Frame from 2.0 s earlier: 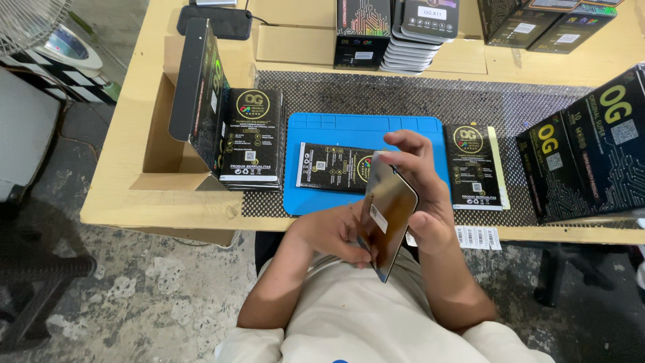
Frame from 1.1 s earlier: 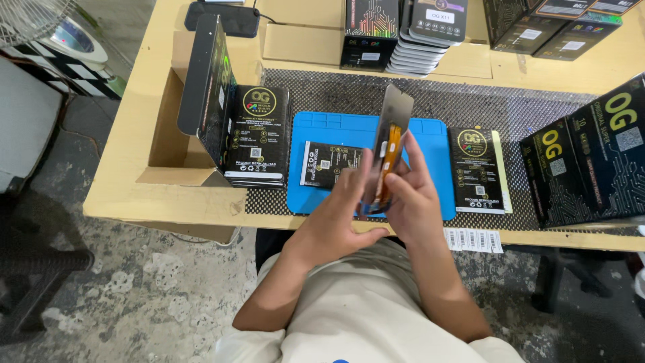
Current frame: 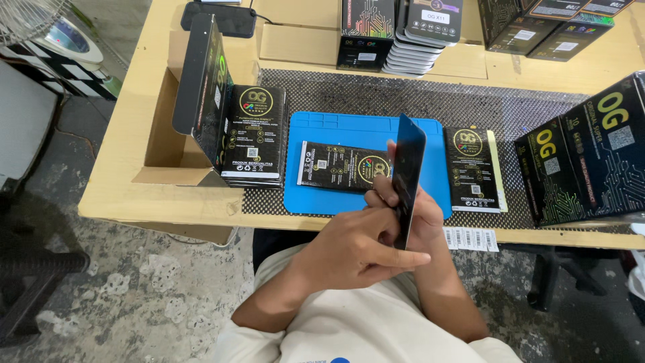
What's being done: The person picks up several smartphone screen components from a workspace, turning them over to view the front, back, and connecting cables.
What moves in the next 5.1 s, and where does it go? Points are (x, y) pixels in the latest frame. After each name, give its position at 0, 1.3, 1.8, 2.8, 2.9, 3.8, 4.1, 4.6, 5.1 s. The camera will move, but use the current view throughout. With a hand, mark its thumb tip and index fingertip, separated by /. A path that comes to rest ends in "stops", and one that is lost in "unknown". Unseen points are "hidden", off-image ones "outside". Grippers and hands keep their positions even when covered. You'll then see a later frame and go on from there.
phone screen with orange flex cable: (407, 179) (403, 198) (440, 135) (411, 135) (405, 125) (413, 100) (418, 102) (408, 102) (405, 99)
left hand: (414, 266)/(425, 263) (411, 237)/(420, 235) (403, 203)/(411, 192) (372, 171)/(387, 162) (368, 168)/(383, 165) (390, 168)/(395, 146) (395, 169)/(396, 140) (388, 168)/(391, 141) (389, 165)/(393, 137)
right hand: (404, 202)/(389, 142) (403, 218)/(397, 158) (432, 164)/(452, 139) (410, 170)/(426, 130) (397, 180)/(417, 129) (388, 215)/(431, 157) (396, 216)/(441, 167) (407, 215)/(431, 168) (419, 203)/(416, 167)

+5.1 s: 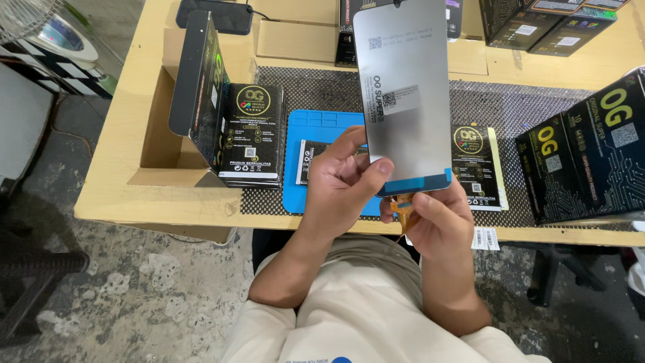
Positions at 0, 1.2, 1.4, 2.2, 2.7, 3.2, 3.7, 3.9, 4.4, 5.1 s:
phone screen with orange flex cable: (404, 96) (351, 72) (349, 69) (334, 69) (337, 70) (361, 88) (358, 90) stops
left hand: (389, 163)/(393, 135) (346, 116)/(344, 92) (343, 111)/(339, 87) (334, 109)/(328, 86) (334, 112)/(328, 87) (347, 141)/(346, 118) (343, 148)/(343, 125) (343, 149)/(343, 126) (343, 148)/(343, 125) (342, 144)/(341, 121)
right hand: (419, 201)/(416, 165) (374, 213)/(409, 163) (370, 215)/(371, 208) (364, 240)/(367, 226) (366, 240)/(372, 226) (381, 276)/(372, 191) (390, 261)/(380, 201) (390, 258)/(381, 203) (389, 247)/(380, 199) (373, 245)/(365, 222)

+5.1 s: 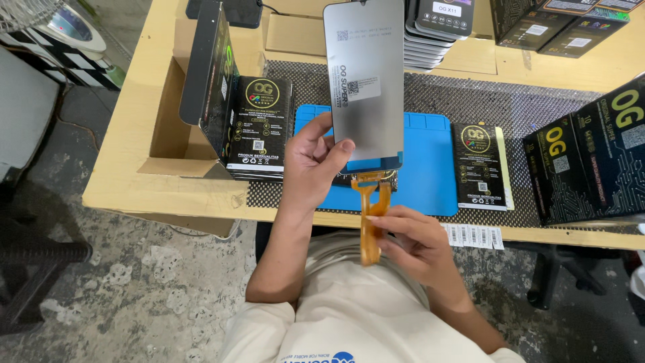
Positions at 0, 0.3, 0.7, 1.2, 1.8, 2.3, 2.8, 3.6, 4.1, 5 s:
phone screen with orange flex cable: (365, 87) (354, 112) (362, 132) (367, 149) (372, 152) (380, 154) (381, 157) (385, 155) (391, 160) (357, 145)
small white barcode sticker: (497, 238) (497, 238) (497, 238) (506, 240) (509, 229) (384, 171) (383, 173) (386, 172) (388, 175) (361, 161)
left hand: (352, 141)/(351, 117) (342, 149)/(339, 117) (369, 176)/(359, 137) (363, 190)/(360, 151) (362, 194)/(361, 160) (364, 201)/(369, 163) (365, 203)/(371, 166) (370, 203)/(377, 169) (372, 211)/(379, 171) (370, 201)/(358, 151)
right hand: (380, 242)/(372, 218) (378, 240)/(367, 220) (401, 259)/(384, 243) (506, 255)/(494, 248) (529, 244)/(512, 239) (377, 175)/(376, 154) (370, 172)/(371, 154) (377, 177)/(395, 129) (373, 173)/(438, 115) (418, 269)/(416, 189)

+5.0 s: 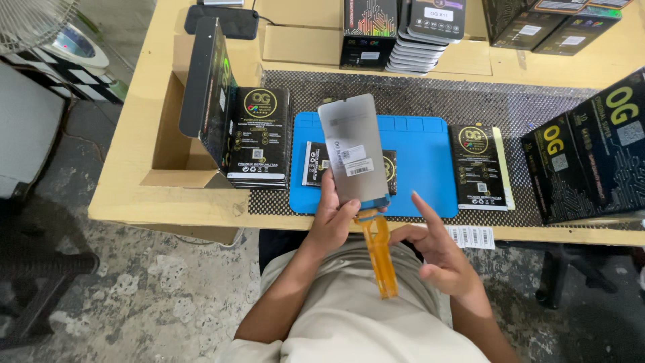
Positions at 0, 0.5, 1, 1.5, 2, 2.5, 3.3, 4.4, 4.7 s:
phone screen with orange flex cable: (355, 152) (368, 157) (368, 155) (372, 157) (399, 170) (478, 179) (495, 175) hidden hidden
black OG packaging sleeve: (322, 165) (322, 165) (322, 165) (322, 165) (322, 165) (322, 165) (388, 178) (437, 189) (447, 177)
small white barcode sticker: (359, 167) (372, 174) hidden hidden hidden hidden hidden hidden hidden
left hand: (370, 206)/(356, 158) (363, 218)/(358, 165) (368, 206)/(358, 158) (373, 209)/(366, 162) (377, 211)/(397, 172) (406, 214)/(418, 155) (397, 211)/(412, 156) (440, 222)/(438, 155) (457, 213)/(429, 140)
right hand: (419, 274)/(415, 193) (427, 257)/(418, 190) (418, 245)/(412, 196) (399, 234)/(401, 195) (393, 229)/(413, 177) (471, 198)/(476, 191) (484, 196)/(487, 187) (459, 210)/(484, 162) (403, 250)/(421, 212)

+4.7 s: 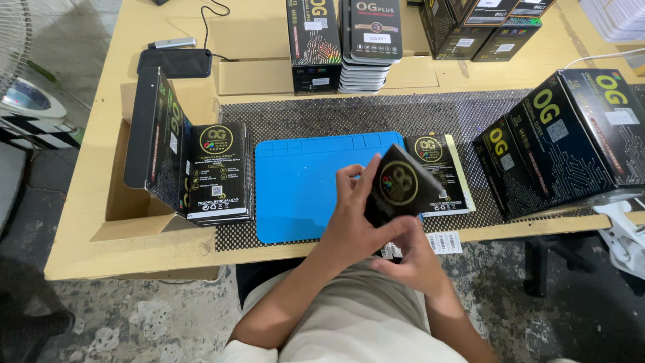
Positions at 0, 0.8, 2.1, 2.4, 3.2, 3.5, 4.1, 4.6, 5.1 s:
black OG packaging sleeve: (396, 192) (439, 172) (426, 174) stops
black OG packaging sleeve: (219, 169) (219, 169) (219, 169) (219, 169) (243, 196) (302, 219) (361, 206) (347, 208) (342, 211)
left hand: (411, 225)/(377, 158) (432, 237)/(432, 202) (372, 237)/(381, 212) (273, 237)/(254, 207) (238, 240)/(235, 247) (291, 262)/(279, 265) (343, 235)/(321, 172) (336, 231)/(314, 175) (337, 229)/(315, 178)
right hand: (372, 265)/(384, 226) (453, 188)/(470, 169) (413, 200)/(421, 174) (319, 250)/(309, 231) (316, 261)/(306, 233) (379, 224)/(383, 183) (412, 220)/(421, 214) (410, 212)/(403, 206) (419, 220)/(412, 227)

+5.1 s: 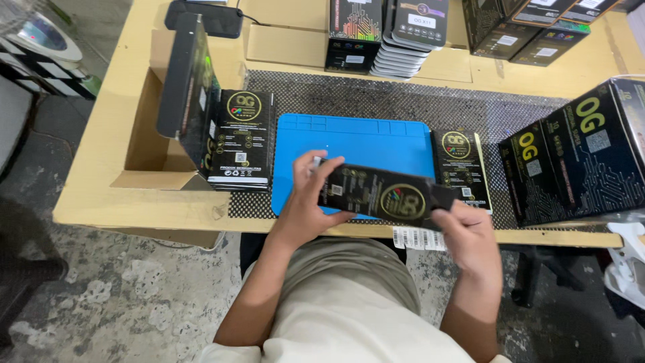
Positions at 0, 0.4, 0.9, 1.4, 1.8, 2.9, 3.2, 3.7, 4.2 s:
black OG packaging sleeve: (373, 194) (358, 173) (332, 166) stops
phone screen with black glass front: (441, 204) (498, 184) (414, 184) (391, 166) (378, 168) (431, 142) (438, 148) (443, 161) (429, 155)
clear protective film with OG print: hidden (498, 184) (414, 184) (391, 166) (378, 168) (439, 218) (438, 214) (439, 185) (425, 206)
left hand: (357, 212)/(343, 158) (349, 200)/(323, 148) (366, 225)/(376, 221) (370, 220)/(371, 216) (369, 225)/(369, 217) (357, 219)/(362, 215) (343, 194)/(355, 184) (351, 172)/(360, 139) (335, 176)/(337, 129)
right hand: (437, 215)/(428, 221) (545, 204)/(533, 198) (468, 159)/(454, 169) (446, 124)/(443, 112) (423, 118)/(427, 107) (522, 215)/(522, 226) (523, 222)/(511, 222) (520, 228)/(512, 222) (493, 218)/(486, 223)

